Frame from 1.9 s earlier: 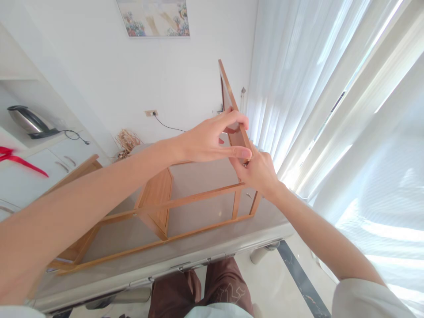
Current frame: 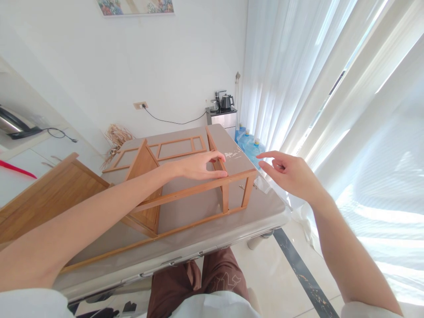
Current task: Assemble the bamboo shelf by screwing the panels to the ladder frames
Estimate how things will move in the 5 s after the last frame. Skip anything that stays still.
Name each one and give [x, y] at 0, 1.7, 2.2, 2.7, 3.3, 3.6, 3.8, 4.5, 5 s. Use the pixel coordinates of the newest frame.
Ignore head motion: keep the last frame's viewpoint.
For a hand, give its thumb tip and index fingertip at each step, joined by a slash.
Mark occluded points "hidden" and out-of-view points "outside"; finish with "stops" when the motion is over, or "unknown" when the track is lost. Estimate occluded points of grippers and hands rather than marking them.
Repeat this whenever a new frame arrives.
small metal screw: hidden hidden hidden hidden hidden hidden [276, 166] [248, 192] [236, 184]

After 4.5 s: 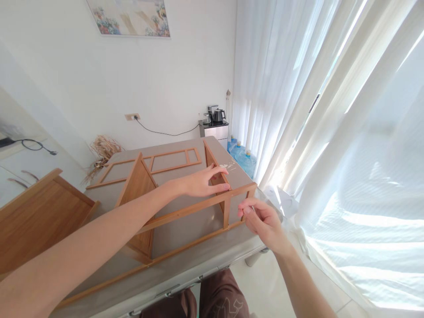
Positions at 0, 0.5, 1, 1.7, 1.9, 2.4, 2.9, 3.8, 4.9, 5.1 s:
bamboo shelf panel: [217, 178] [218, 178] [217, 179] [215, 179] [213, 179] [211, 171] [209, 168] [208, 166] [211, 168] [212, 168]
small metal screw: [251, 208] [238, 199] [232, 197] [231, 196] [232, 195] [230, 191] [232, 193] [232, 193] stops
left hand: [229, 189]/[230, 175] [229, 190]/[229, 174] [230, 190]/[229, 173] [228, 189]/[228, 173] [227, 185]/[227, 171] [223, 188]/[231, 189] [222, 188]/[230, 189] [224, 188]/[230, 189] [226, 186]/[234, 192] [229, 187]/[236, 186]
right hand: [246, 207]/[238, 207] [240, 204]/[238, 202] [237, 204]/[236, 201] [237, 201]/[235, 199] [235, 199]/[236, 199] [235, 197]/[234, 188] [237, 200]/[235, 190] [236, 200]/[236, 200] stops

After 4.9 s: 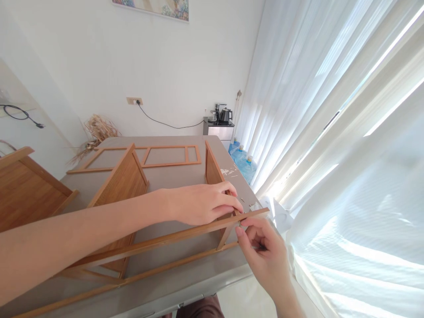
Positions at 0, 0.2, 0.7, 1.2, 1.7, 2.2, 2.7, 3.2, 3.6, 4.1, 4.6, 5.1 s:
bamboo shelf panel: [216, 180] [218, 180] [221, 187] [224, 192] [223, 190] [223, 193] [222, 191] [220, 192] [217, 191] [217, 190] stops
metal hex key: hidden hidden hidden [258, 247] [259, 256] [257, 246] [255, 252] [245, 234] stops
left hand: [233, 208]/[241, 215] [238, 211]/[245, 209] [243, 223]/[241, 219] [243, 229]/[239, 218] [241, 228]/[240, 218] [238, 225]/[243, 221] [241, 226]/[243, 228] [239, 226]/[240, 225] [237, 225]/[239, 227] [237, 225]/[240, 226] [234, 226]/[238, 217] [233, 214]/[241, 220]
right hand: [240, 230]/[242, 228] [240, 229]/[241, 227] [259, 248]/[251, 253] [262, 259]/[251, 246] [273, 265]/[267, 258] [269, 249]/[266, 248] [254, 265]/[249, 250] [248, 246]/[239, 240] [244, 243]/[237, 237] [243, 242]/[236, 235] [244, 245]/[250, 232] [240, 242]/[236, 237]

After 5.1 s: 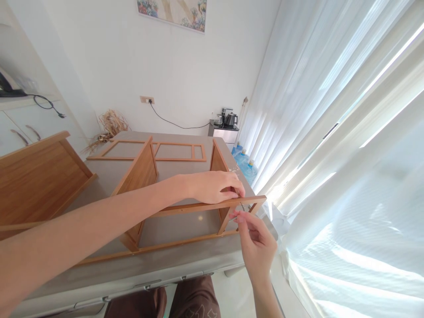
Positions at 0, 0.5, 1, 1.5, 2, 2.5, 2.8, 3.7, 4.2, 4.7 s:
metal hex key: [243, 210] [234, 214] [242, 207] [246, 210] [245, 210] [242, 210] [242, 210] [233, 209] [252, 206] [245, 212]
right hand: [240, 218]/[237, 214] [235, 217]/[239, 211] [244, 205]/[244, 204] [248, 209]/[253, 206] [250, 211]/[248, 211] [242, 215]/[239, 217] [240, 215]/[243, 213] [236, 212]/[238, 206] [247, 204]/[260, 195] [247, 216]/[244, 211]

